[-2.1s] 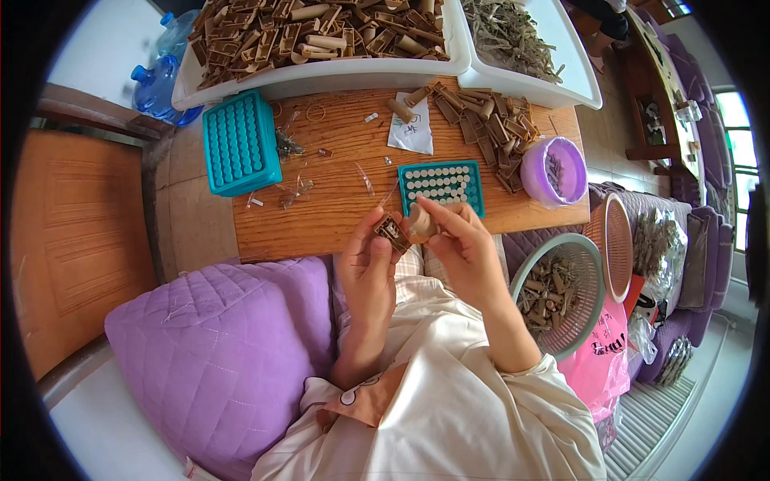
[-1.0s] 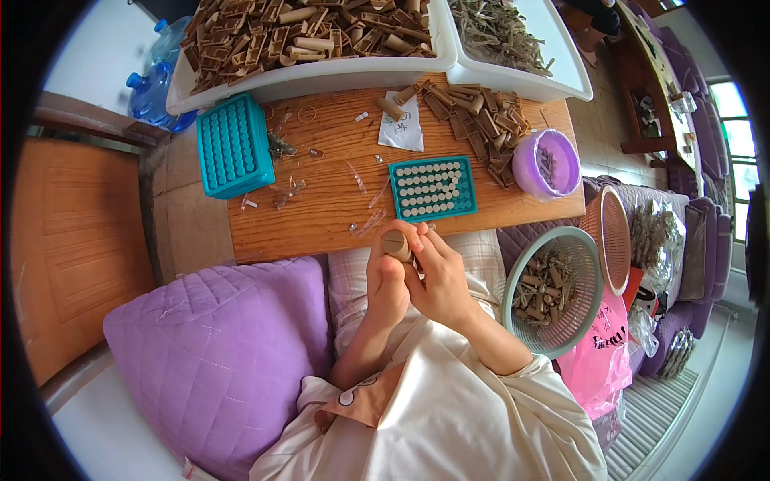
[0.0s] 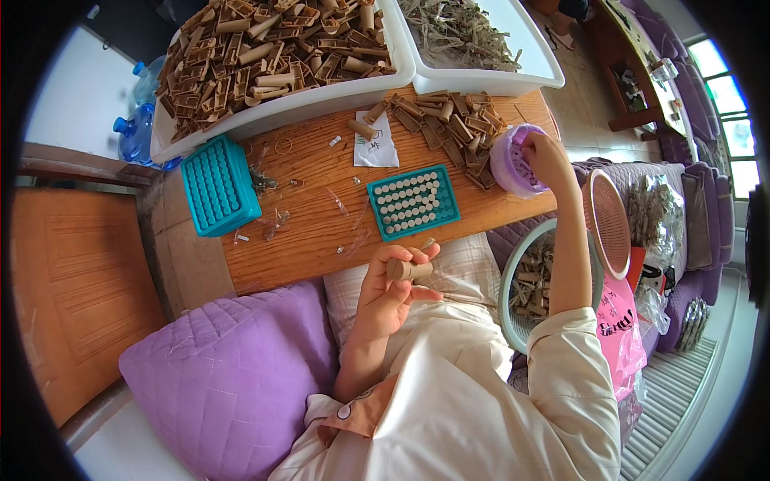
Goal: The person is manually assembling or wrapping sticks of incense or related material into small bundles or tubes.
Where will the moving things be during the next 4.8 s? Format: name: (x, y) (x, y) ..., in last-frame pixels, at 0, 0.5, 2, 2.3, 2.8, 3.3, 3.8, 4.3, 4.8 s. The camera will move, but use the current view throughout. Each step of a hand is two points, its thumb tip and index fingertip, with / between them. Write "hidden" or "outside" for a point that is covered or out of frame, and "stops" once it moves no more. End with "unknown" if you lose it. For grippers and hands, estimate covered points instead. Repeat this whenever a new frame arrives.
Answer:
brown cork-shaped battery casing: (407, 271) (400, 263) (420, 275) (425, 276) (419, 270) (407, 264) (405, 266) (397, 258) (432, 292)
small clear plastic pull tab: hidden (433, 233) (433, 253) (431, 261) hidden hidden hidden hidden hidden
left hand: (405, 281)/(406, 249) (373, 265)/(400, 241) (402, 270)/(421, 248) (411, 274)/(431, 252) (409, 257)/(425, 246) (393, 255)/(412, 242) (395, 253)/(411, 246) (412, 267)/(396, 245) (448, 298)/(412, 299)
right hand: (527, 148)/(526, 145) (443, 224)/(440, 216) (447, 260)/(450, 253) (441, 272)/(445, 262) (432, 259)/(433, 254) (421, 256)/(418, 243) (420, 254)/(412, 244) (419, 264)/(418, 231) (442, 298)/(431, 275)

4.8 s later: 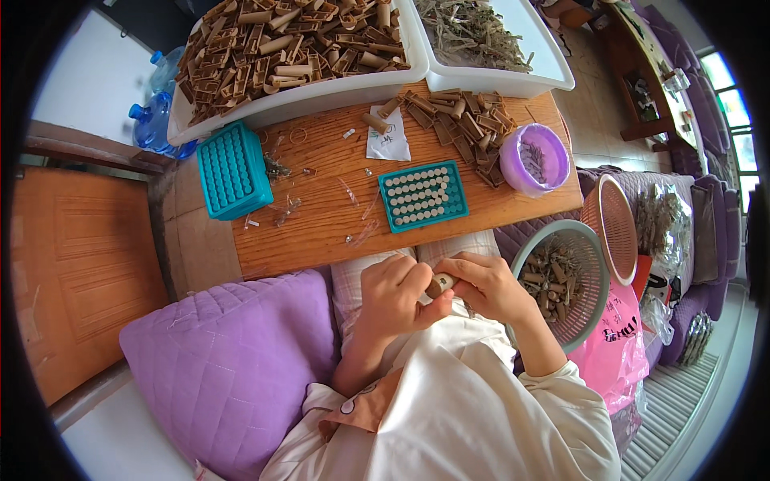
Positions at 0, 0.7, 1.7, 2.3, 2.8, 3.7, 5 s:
brown cork-shaped battery casing: (439, 285) (569, 307) hidden hidden hidden hidden hidden
brown cork-shaped battery casing: hidden hidden (345, 57) (397, 150) (406, 260) (428, 244) (392, 240)
bundled silver wire string light: hidden hidden hidden (509, 89) (501, 182) hidden (417, 260)
left hand: (454, 288)/(419, 288) (364, 88)/(355, 88) (356, 50)/(348, 43) (433, 126)/(410, 103) (444, 240)/(418, 224) (430, 263)/(414, 215) (389, 244)/(380, 209)
right hand: (449, 290)/(439, 265) (572, 253)/(566, 231) (448, 15)/(445, 13) (477, 87)/(482, 81) (451, 243)/(449, 221) (442, 262)/(449, 247) (428, 255)/(422, 228)

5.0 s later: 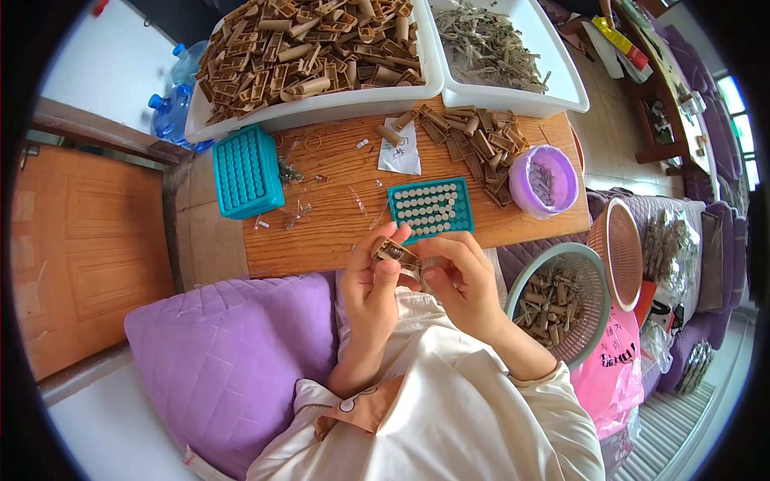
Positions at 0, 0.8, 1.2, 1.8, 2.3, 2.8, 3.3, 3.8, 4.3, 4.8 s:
brown cork-shaped battery casing: (395, 254) (400, 256) (388, 246) (400, 254) (397, 256) (402, 257) (418, 267) (417, 260) stops
bundled silver wire string light: (417, 275) (371, 243) hidden hidden hidden hidden hidden hidden hidden hidden
left hand: (391, 258)/(385, 223) (402, 265)/(393, 239) (381, 246)/(378, 221) (401, 256)/(401, 231) (394, 249)/(404, 234) (401, 254)/(408, 235) (423, 278)/(427, 258) (417, 264)/(428, 255) (409, 256)/(417, 242) (417, 266)/(423, 245)
right hand: (429, 271)/(425, 245) (406, 260)/(403, 228) (449, 214)/(455, 201) (412, 245)/(412, 237) (465, 203)/(464, 192) (445, 225)/(444, 216) (429, 271)/(433, 258) (456, 202)/(470, 199) (450, 220)/(456, 207) (424, 269)/(429, 262)

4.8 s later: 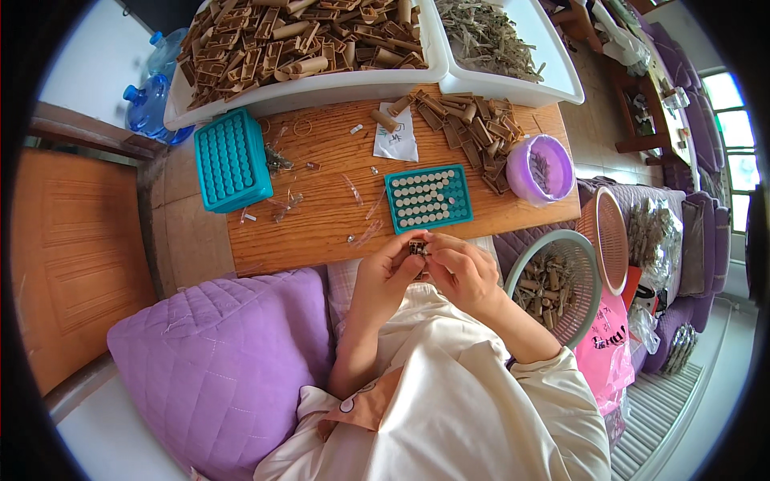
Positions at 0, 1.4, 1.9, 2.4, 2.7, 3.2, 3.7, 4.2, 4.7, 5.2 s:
brown cork-shaped battery casing: (417, 250) (426, 268) (421, 264) (409, 261) (424, 256) (434, 270) (432, 266) (395, 253) (401, 238) (416, 231)
brown half-round casing cover: hidden hidden hidden hidden hidden hidden hidden (450, 123) (459, 155) (452, 224)
left hand: (422, 255)/(425, 234) (431, 249)/(442, 250) (424, 242)/(435, 238) (400, 237)/(418, 225) (424, 263)/(436, 237) (441, 281)/(443, 246) (432, 273)/(444, 254) (391, 245)/(402, 230) (396, 233)/(399, 210) (413, 242)/(408, 210)
right hand: (429, 259)/(438, 251) (440, 248)/(421, 230) (430, 241)/(412, 224) (425, 247)/(417, 232) (440, 273)/(433, 256) (454, 278)/(446, 259) (450, 247)/(446, 217) (451, 135)/(459, 125) (472, 153)/(470, 144) (469, 233)/(472, 215)

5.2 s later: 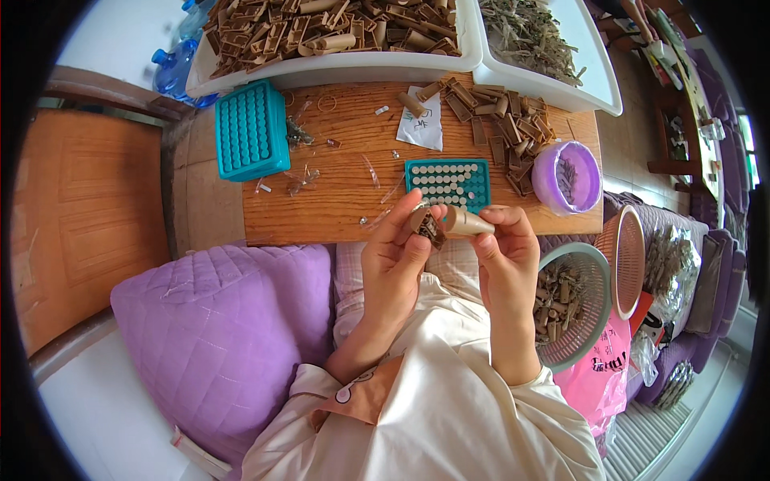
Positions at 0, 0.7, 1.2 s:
brown cork-shaped battery casing: (427, 225) (468, 236) (476, 239)
brown half-round casing cover: (466, 222) (480, 238) (479, 243)
left hand: (422, 236)/(421, 201) (475, 255)/(466, 213) (491, 254)/(481, 216)
right hand: (481, 235)/(488, 216) (473, 257)/(482, 237) (466, 254)/(479, 236)

